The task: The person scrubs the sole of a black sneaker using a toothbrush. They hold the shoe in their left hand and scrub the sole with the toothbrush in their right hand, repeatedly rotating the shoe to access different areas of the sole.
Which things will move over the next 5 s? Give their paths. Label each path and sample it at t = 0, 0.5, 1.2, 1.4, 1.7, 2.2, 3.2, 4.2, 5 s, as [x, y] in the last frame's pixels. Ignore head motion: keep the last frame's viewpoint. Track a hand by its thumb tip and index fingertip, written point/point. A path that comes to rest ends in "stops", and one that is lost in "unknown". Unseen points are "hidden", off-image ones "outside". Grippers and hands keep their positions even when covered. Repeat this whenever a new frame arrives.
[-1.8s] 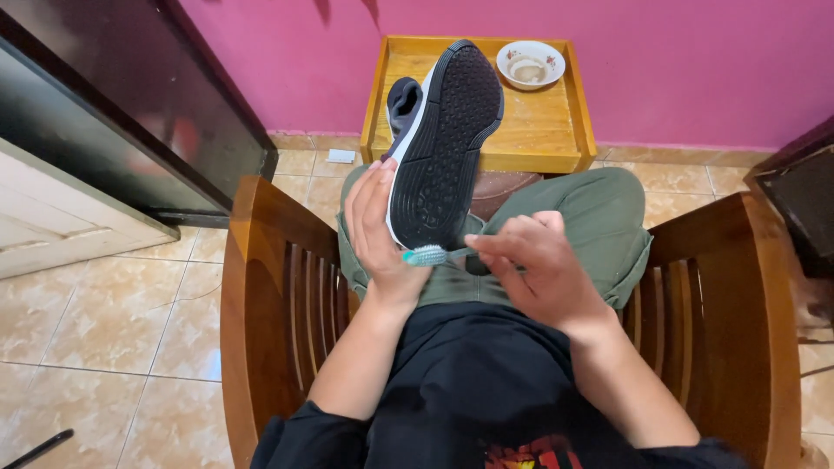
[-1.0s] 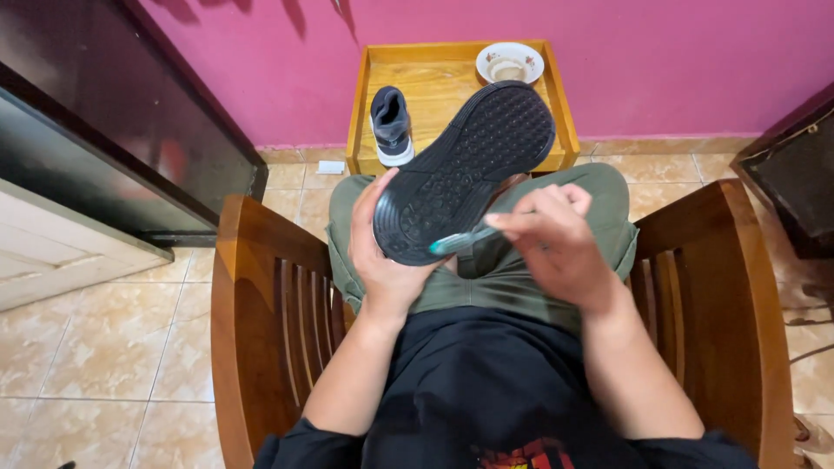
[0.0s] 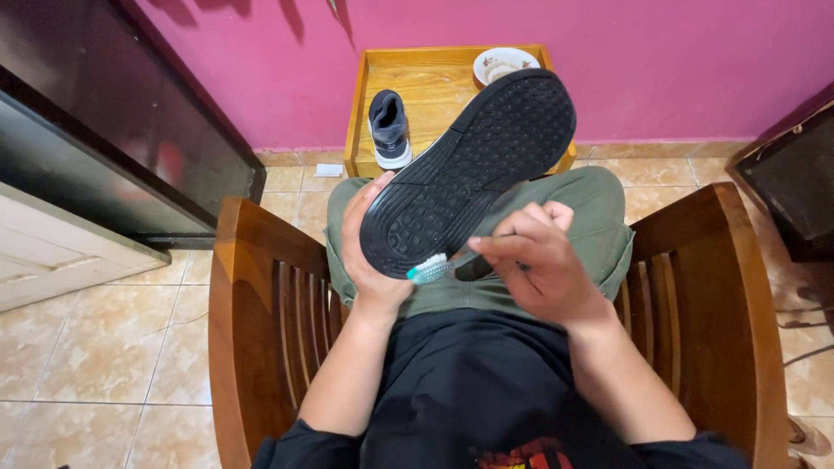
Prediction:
dark sneaker with black sole: [463, 172] [445, 169] [448, 169] [453, 176] [434, 170] [416, 168] [447, 178] [439, 166] [452, 175]
teal toothbrush: [474, 251] [520, 204] [484, 234] [540, 186] [497, 224] [471, 238] [535, 184] [502, 207] [577, 165]
left hand: [447, 241]/[375, 191] [451, 236]/[372, 183] [452, 243]/[368, 187] [463, 244]/[383, 186] [451, 232]/[375, 185] [435, 213]/[366, 186] [457, 242]/[377, 189] [438, 231]/[366, 194] [447, 242]/[374, 197]
right hand: [486, 253]/[473, 252] [520, 210]/[521, 213] [487, 238]/[483, 242] [542, 194]/[538, 189] [500, 230]/[496, 229] [473, 241]/[471, 248] [537, 195]/[530, 183] [508, 212]/[504, 208] [576, 172]/[573, 157]

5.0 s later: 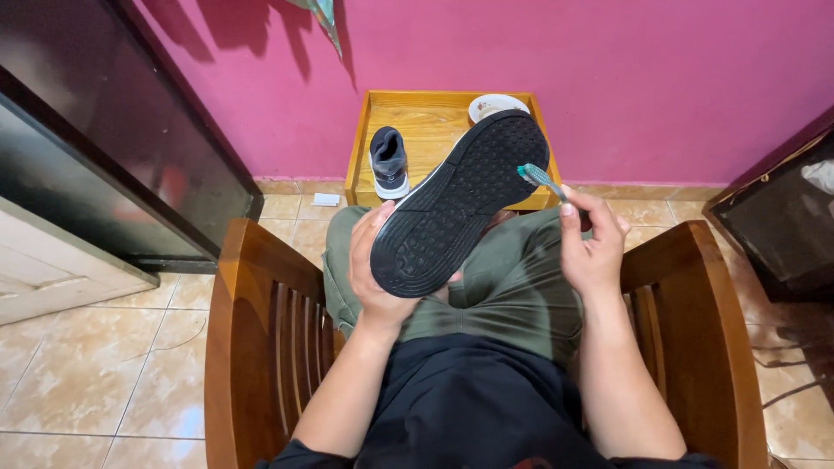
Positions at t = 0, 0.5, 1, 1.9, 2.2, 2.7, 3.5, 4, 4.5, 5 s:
dark sneaker with black sole: [456, 201] [460, 204] [466, 207] [469, 212] [468, 213] [467, 213] [485, 234] [493, 239] [476, 212] [480, 219]
teal toothbrush: [567, 198] [583, 200] [552, 221] [559, 217] [589, 206] [602, 198] [569, 205] [634, 187] [568, 208] [606, 200]
left hand: [449, 262]/[385, 218] [446, 261]/[369, 222] [428, 251]/[380, 229] [430, 256]/[396, 231] [424, 256]/[390, 231] [426, 255]/[392, 232] [459, 275]/[439, 244] [451, 282]/[440, 250] [426, 254]/[396, 231] [422, 254]/[395, 234]
right hand: [566, 205]/[563, 191] [583, 204]/[579, 191] [547, 220]/[548, 214] [554, 221]/[562, 209] [589, 206]/[600, 200] [602, 201]/[612, 197] [568, 206]/[580, 206] [634, 189]/[641, 193] [558, 212]/[572, 211] [603, 200]/[611, 199]

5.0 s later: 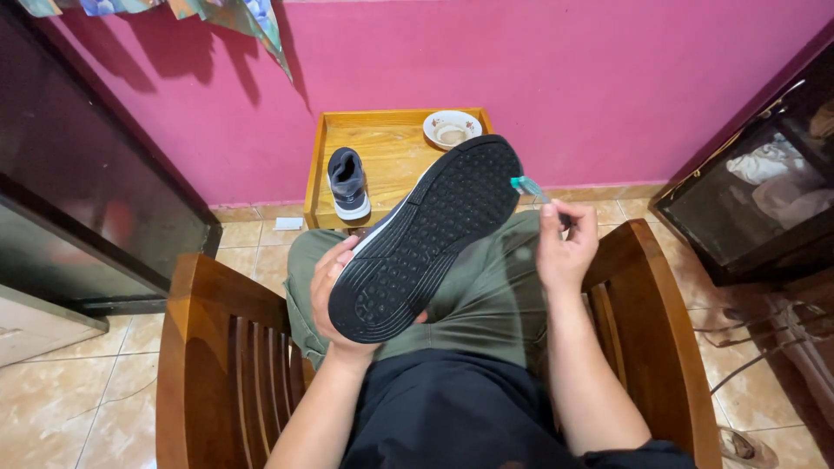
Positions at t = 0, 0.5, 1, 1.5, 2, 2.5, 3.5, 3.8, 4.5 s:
dark sneaker with black sole: [426, 237] [426, 234] [461, 233] [463, 235] [515, 224] [474, 247] [389, 227] stops
teal toothbrush: [551, 207] [602, 206] [572, 221] [574, 225] [597, 216] [568, 241] [481, 245] [487, 237] [479, 240]
left hand: [372, 276]/[343, 258] [432, 318]/[329, 253] [408, 280]/[367, 240] [408, 280]/[365, 237] [461, 362]/[440, 248] [472, 344]/[431, 242] [396, 273]/[334, 216] stops
right hand: [548, 206]/[556, 205] [605, 200]/[578, 191] [519, 247]/[523, 202] [512, 244]/[529, 195] [570, 207]/[565, 181] [504, 253]/[522, 208] [473, 247]/[467, 238] [482, 240]/[475, 232] [479, 239]/[469, 233]

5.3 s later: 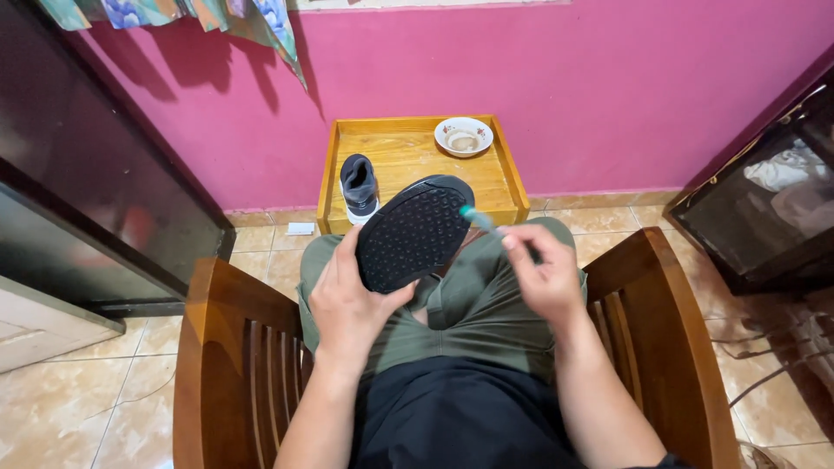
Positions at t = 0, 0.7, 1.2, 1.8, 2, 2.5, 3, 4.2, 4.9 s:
dark sneaker with black sole: [408, 241] [406, 240] [400, 240] [409, 244] [401, 238] [401, 241] [409, 252] [412, 249] [432, 255]
teal toothbrush: [504, 234] [492, 242] [471, 256] [476, 257] [463, 262] [465, 263] [479, 255] [493, 248] [512, 240]
left hand: [412, 281]/[359, 228] [406, 279]/[358, 225] [404, 279]/[351, 231] [407, 273]/[360, 226] [402, 267]/[352, 226] [402, 272]/[352, 231] [417, 276]/[370, 238] [419, 276]/[382, 228] [432, 281]/[398, 230]
right hand: [510, 239]/[501, 235] [494, 247]/[489, 241] [477, 263]/[470, 264] [480, 264]/[471, 270] [467, 269]/[456, 276] [469, 269]/[459, 274] [486, 265]/[474, 264] [494, 255]/[489, 255] [509, 241]/[507, 232]

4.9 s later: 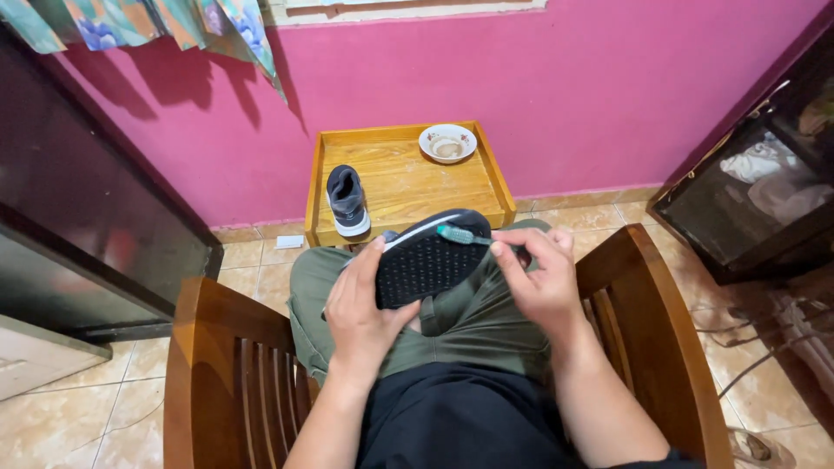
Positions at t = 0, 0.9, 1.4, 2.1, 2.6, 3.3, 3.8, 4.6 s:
dark sneaker with black sole: [417, 263] [407, 263] [406, 260] [404, 265] [395, 261] [400, 264] [401, 266] [391, 255]
teal toothbrush: [495, 244] [498, 239] [474, 251] [440, 270] [481, 236] [475, 243] [460, 252] [480, 239]
left hand: [419, 290]/[381, 241] [410, 293]/[377, 241] [406, 293]/[374, 239] [412, 301]/[383, 242] [404, 295]/[368, 241] [409, 301]/[377, 243] [409, 297]/[377, 242] [402, 292]/[353, 237]
right hand: [492, 245]/[490, 237] [496, 247]/[504, 245] [472, 255]/[486, 259] [438, 275]/[454, 278] [487, 245]/[497, 253] [480, 250]/[490, 254] [456, 262]/[467, 267] [480, 245]/[492, 249]

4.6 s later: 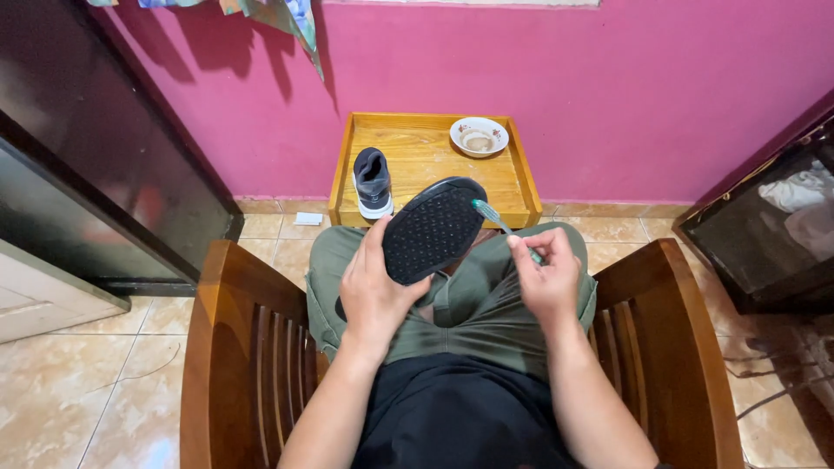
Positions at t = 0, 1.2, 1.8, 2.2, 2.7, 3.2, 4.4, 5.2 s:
dark sneaker with black sole: [421, 240] [433, 251] [422, 238] [420, 238] [425, 240] [428, 242] [461, 230] [465, 331]
teal toothbrush: [511, 234] [481, 252] [496, 237] [482, 266] [501, 243] [523, 235] [598, 211] [530, 313]
left hand: [427, 277]/[387, 216] [434, 286]/[412, 223] [423, 275]/[385, 212] [426, 276]/[384, 216] [426, 276]/[389, 216] [429, 278]/[391, 217] [448, 268]/[447, 187] [433, 365]/[444, 284]
right hand: [511, 240]/[522, 246] [474, 260]/[489, 261] [500, 247]/[513, 252] [482, 271]/[483, 263] [504, 252]/[506, 245] [529, 247]/[530, 238] [599, 216]/[601, 212] [499, 340]/[488, 294]

